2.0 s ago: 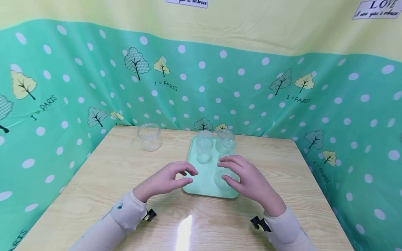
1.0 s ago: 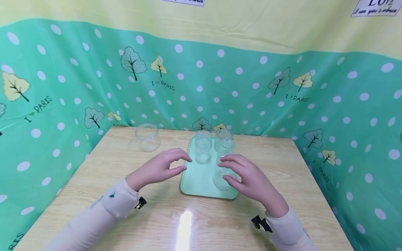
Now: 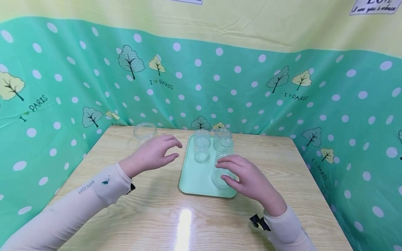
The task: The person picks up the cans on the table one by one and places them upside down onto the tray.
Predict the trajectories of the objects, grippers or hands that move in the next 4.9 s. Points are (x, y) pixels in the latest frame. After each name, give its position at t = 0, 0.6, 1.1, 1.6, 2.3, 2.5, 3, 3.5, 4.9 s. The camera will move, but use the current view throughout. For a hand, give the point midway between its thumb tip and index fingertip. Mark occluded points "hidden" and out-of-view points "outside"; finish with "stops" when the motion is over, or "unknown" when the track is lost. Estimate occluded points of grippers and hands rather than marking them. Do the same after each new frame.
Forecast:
left hand: (176, 152) (169, 145) (159, 139) (151, 136) (148, 132) (149, 132) (150, 133) (147, 132) (143, 135)

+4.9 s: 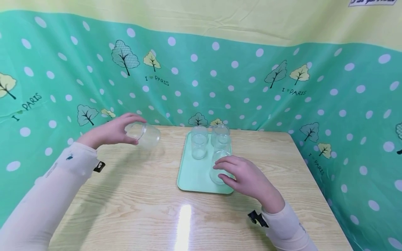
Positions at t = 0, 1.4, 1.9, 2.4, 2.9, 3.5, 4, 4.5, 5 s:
large clear plastic jar: (144, 135) (159, 138) (165, 143) (169, 149) (175, 154) (182, 158) (186, 161) (189, 164) (192, 167)
left hand: (139, 133) (145, 138) (148, 144) (151, 151) (158, 156) (165, 160) (168, 165) (172, 166) (176, 168)
right hand: (214, 174) (216, 173) (216, 170) (216, 169) (215, 167) (215, 165) (210, 168) (209, 169) (207, 171)

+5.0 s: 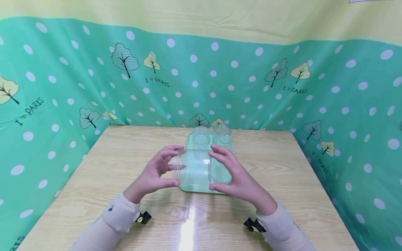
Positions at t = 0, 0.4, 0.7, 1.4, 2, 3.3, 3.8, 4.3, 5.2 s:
large clear plastic jar: (192, 167) (194, 168) (193, 168) (193, 168) (193, 168) (194, 166) (194, 163) (192, 159) (192, 151)
left hand: (176, 169) (177, 170) (178, 171) (178, 170) (177, 168) (173, 164) (169, 155) (166, 150) (164, 149)
right hand: (207, 172) (207, 174) (207, 176) (207, 175) (206, 175) (206, 173) (204, 172) (201, 167) (197, 155)

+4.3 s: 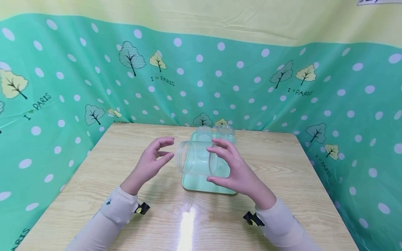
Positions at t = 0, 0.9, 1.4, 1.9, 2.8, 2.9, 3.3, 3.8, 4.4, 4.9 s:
large clear plastic jar: (197, 158) (197, 150) (197, 148) (194, 149) (197, 160) (197, 161) (197, 163) (198, 165) stops
right hand: (206, 166) (202, 154) (195, 149) (192, 150) (192, 159) (192, 159) (193, 160) (193, 162) (192, 165) (192, 167)

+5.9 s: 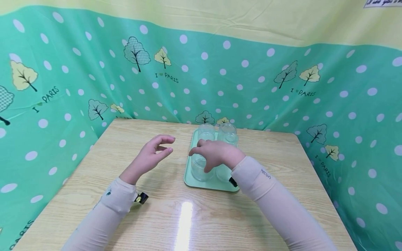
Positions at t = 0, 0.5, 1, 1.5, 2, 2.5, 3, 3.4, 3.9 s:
left hand: (170, 146) (171, 146) (172, 146) (172, 147) (173, 148) (176, 153) (180, 154) (182, 156) (184, 158)
right hand: (195, 165) (195, 165) (195, 165) (194, 164) (193, 161) (195, 156) (199, 157) (200, 159) (205, 160)

